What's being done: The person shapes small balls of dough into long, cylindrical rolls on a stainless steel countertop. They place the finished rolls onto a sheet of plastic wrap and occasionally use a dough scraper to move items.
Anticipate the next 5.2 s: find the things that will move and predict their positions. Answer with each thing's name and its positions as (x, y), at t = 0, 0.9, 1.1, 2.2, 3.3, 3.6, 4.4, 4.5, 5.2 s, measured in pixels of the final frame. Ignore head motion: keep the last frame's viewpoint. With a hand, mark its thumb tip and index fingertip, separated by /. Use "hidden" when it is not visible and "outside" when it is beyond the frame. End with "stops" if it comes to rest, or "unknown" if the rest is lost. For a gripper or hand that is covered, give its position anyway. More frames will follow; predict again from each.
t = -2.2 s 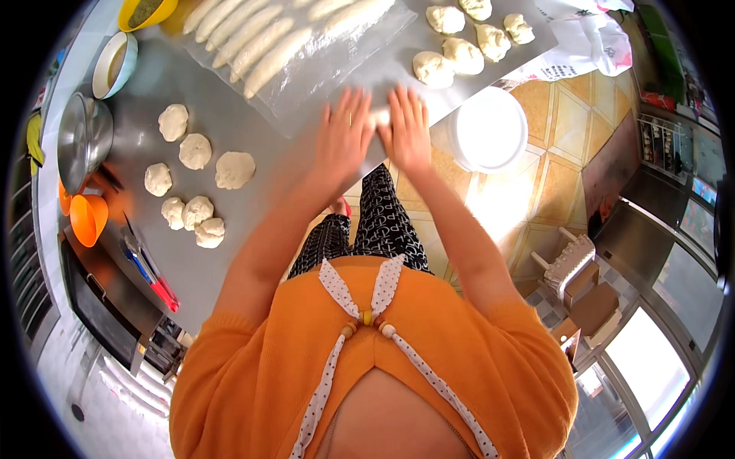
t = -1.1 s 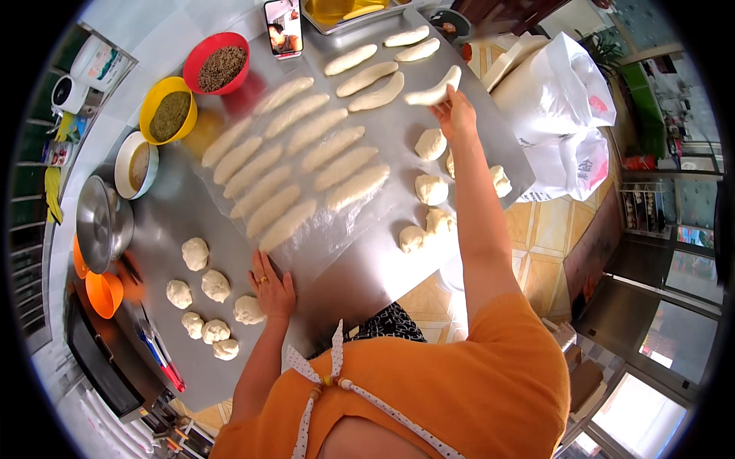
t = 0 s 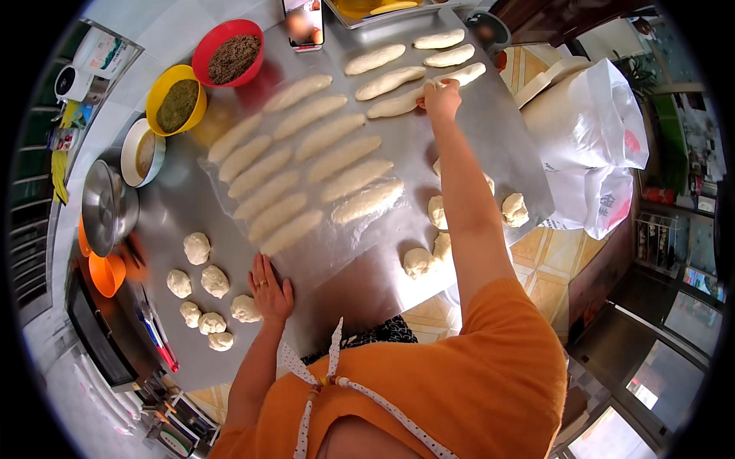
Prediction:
white dough piece: (440, 168) (446, 173) (361, 295) (365, 301) (368, 276) (361, 310) (415, 117) stops
left hand: (286, 279)/(263, 256) (287, 269)/(265, 248) (297, 275)/(281, 256) (359, 299)/(349, 283) (381, 258)/(369, 226) (354, 338)/(352, 312) (291, 290)/(273, 267) stops
right hand: (424, 80)/(436, 83) (433, 189)/(441, 171) (362, 301)/(352, 288) (352, 265)/(356, 263) (369, 255)/(381, 230) (366, 324)/(377, 304) (419, 112)/(418, 128) (413, 109)/(414, 127) (424, 119)/(439, 109)

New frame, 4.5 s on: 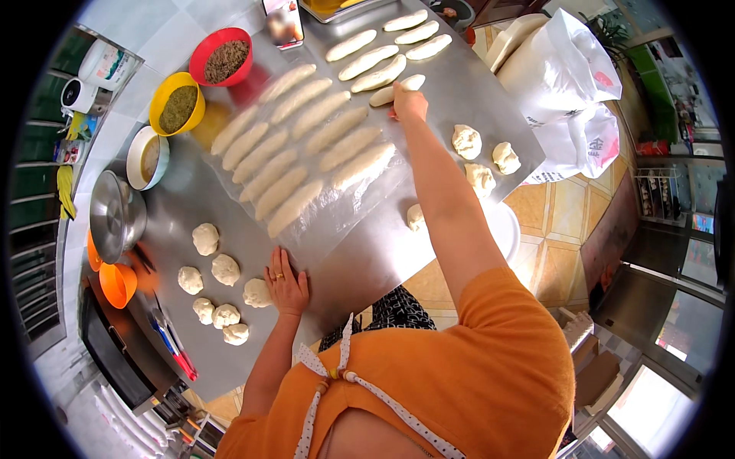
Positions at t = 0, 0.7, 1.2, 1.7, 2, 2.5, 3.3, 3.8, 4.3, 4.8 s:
white dough piece: (397, 91) (395, 91) (379, 271) (373, 266) (381, 269) (398, 90) stops
white dough piece: (466, 142) (466, 142) (466, 142) (466, 142) (466, 142) (466, 142) (351, 294) (363, 267) (353, 277) (364, 273)
left hand: (302, 273)/(282, 250) (303, 271)/(283, 249) (356, 280)/(365, 260) (371, 250)/(370, 226) (356, 277)/(363, 260) (378, 109)/(379, 89) (349, 286)/(348, 260) (367, 262)/(355, 248) (354, 268)/(344, 253) (347, 266)/(351, 259)
right hand: (394, 85)/(398, 102) (404, 87)/(416, 78) (392, 261)/(403, 251) (382, 254)/(380, 236) (405, 260)/(400, 248) (421, 90)/(415, 75) (353, 289)/(347, 282) (365, 231)/(367, 228) (352, 234)/(354, 234) (356, 233)/(359, 229)

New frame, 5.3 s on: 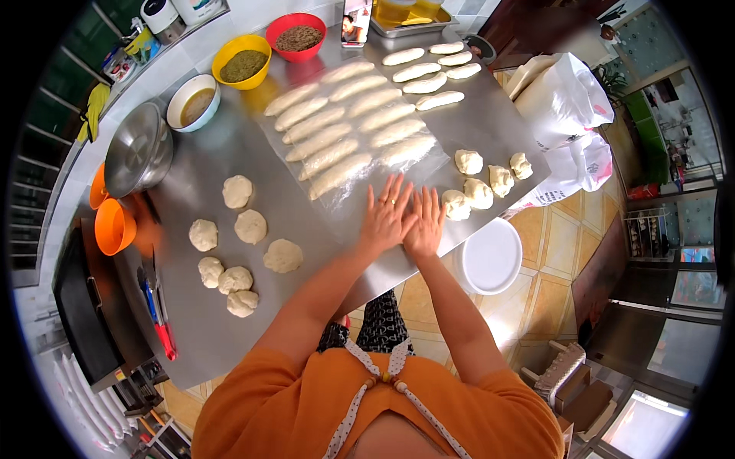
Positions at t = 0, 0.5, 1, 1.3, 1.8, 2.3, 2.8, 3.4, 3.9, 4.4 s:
white dough piece: (404, 233) (406, 238) (397, 263) (397, 242) (387, 255) (489, 83) (470, 85) stops
white dough piece: (469, 162) (469, 162) (469, 162) (469, 162) (469, 162) (469, 162) (469, 162) (473, 165) (392, 259) (398, 246)
left hand: (413, 217)/(408, 187) (410, 233)/(397, 203) (381, 278)/(383, 251) (396, 231)/(393, 204) (364, 272)/(360, 242) (326, 225)/(300, 207) (326, 229)/(301, 209) (338, 218)/(313, 197) (384, 258)/(385, 240) (398, 248)/(386, 240)
right hand: (405, 214)/(414, 192) (409, 229)/(423, 207) (411, 263)/(422, 238) (397, 234)/(407, 210) (393, 270)/(387, 250) (483, 85)/(479, 92) (466, 85)/(478, 94) (452, 163)/(462, 156) (401, 237)/(400, 223) (400, 207)/(403, 207)

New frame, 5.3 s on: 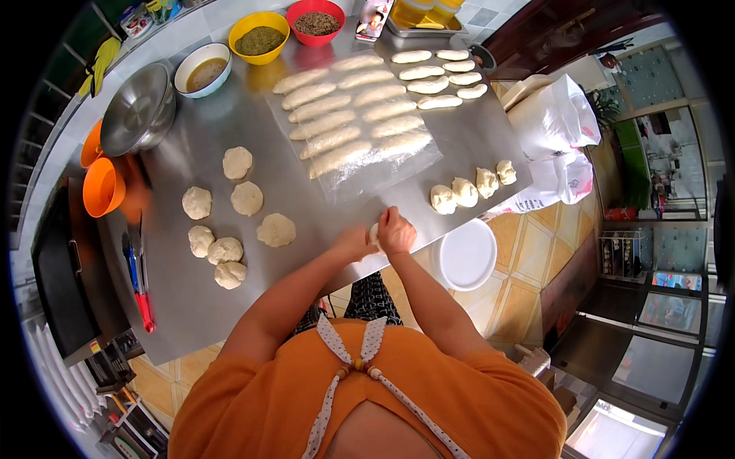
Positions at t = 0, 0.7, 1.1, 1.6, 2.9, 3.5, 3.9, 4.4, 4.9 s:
white dough piece: (377, 235) (396, 225) (389, 221) (389, 222) (444, 115) stops
white dough piece: (443, 199) (443, 199) (443, 199) (443, 199) (463, 191) (340, 240) (329, 242) stops
white dough piece: (464, 192) (464, 192) (464, 192) (464, 192) (472, 197) (385, 237) (381, 228) (376, 241) (379, 246)
white dough piece: (487, 182) (487, 182) (487, 182) (487, 182) (482, 186) (441, 197) stops
left hand: (378, 250)/(365, 244) (400, 206)/(403, 184) (408, 221)/(401, 188) (391, 227)/(383, 198) (454, 203)/(462, 180) (329, 247)/(329, 229) (375, 234)/(374, 218) (386, 252)/(379, 249) (388, 256)/(374, 251)
right hand: (384, 214)/(389, 219) (378, 207)/(385, 197) (391, 216)/(403, 193) (392, 220)/(406, 201) (467, 188)/(471, 173) (374, 239)/(367, 220) (393, 214)/(395, 213) (379, 220)/(381, 221) (386, 222)/(388, 224)

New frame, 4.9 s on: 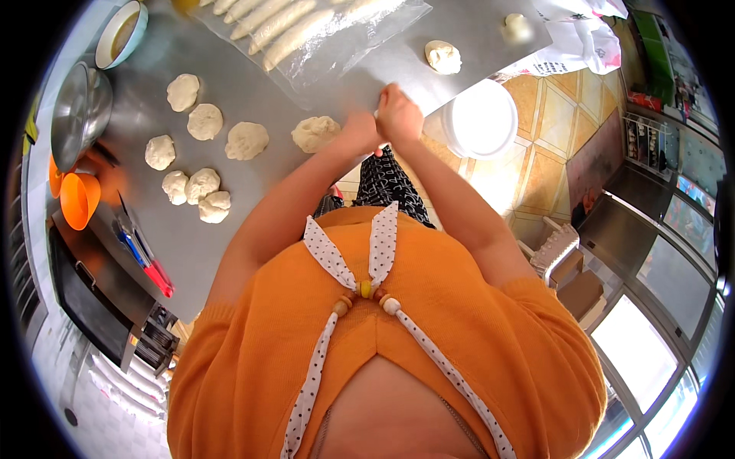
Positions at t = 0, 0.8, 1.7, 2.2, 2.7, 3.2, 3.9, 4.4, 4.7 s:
white dough piece: (378, 124) hidden (398, 85) (441, 46) outside outside stops
white dough piece: (442, 56) (442, 56) (442, 56) (442, 56) (442, 56) (441, 63) (233, 88) stops
white dough piece: (517, 29) (517, 29) (517, 29) (517, 29) (517, 29) (518, 30) (389, 104) (386, 95) (396, 90)
left hand: (391, 134)/(375, 131) (396, 70)/(396, 47) (393, 70)/(382, 39) (409, 68)/(420, 50) outside (435, 78)/(442, 70) (387, 113)/(386, 91) (394, 110)/(383, 103) (392, 88)/(382, 74)
right hand: (383, 95)/(386, 97) (375, 74)/(378, 58) (396, 74)/(407, 51) (454, 61)/(442, 45) outside (511, 37)/(514, 25) (407, 84)/(407, 79) (391, 72)/(391, 78) (393, 47)/(395, 48)

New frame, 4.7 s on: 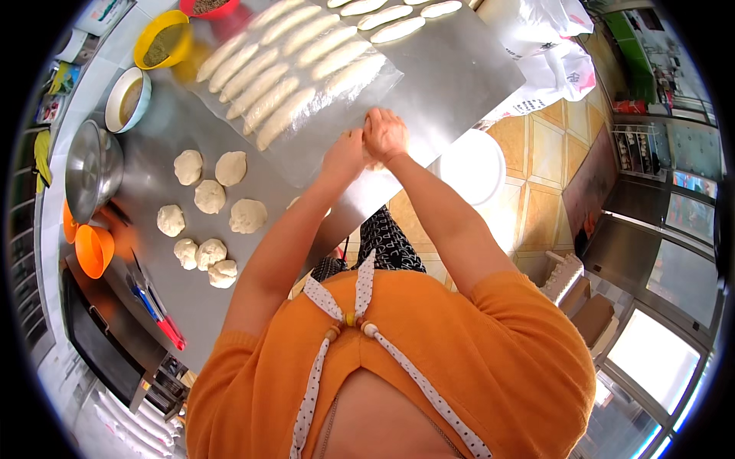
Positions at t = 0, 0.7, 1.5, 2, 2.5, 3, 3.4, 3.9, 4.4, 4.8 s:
white dough piece: (307, 207) (307, 207) (307, 207) (307, 207) (307, 207) (307, 207) (307, 207) (314, 214) (378, 173) (377, 162)
white dough piece: (373, 160) (388, 179) (416, 130) (437, 114) (464, 57) (463, 46) (452, 23) stops
left hand: (371, 157)/(361, 145) (396, 167)/(397, 141) (415, 130)/(410, 99) (411, 128)/(429, 112) (461, 38)/(455, 18) (445, 57)/(455, 45) (389, 93)/(390, 66) (318, 220)/(313, 196) (379, 182)/(373, 163) (375, 162)/(361, 153)
right hand: (367, 118)/(369, 118) (379, 167)/(387, 141) (421, 120)/(439, 105) (448, 124)/(438, 111) (469, 40)/(482, 32) (474, 51)/(465, 43) (481, 62)/(490, 49) (336, 184)/(339, 155) (387, 146)/(391, 146) (370, 122)/(376, 121)

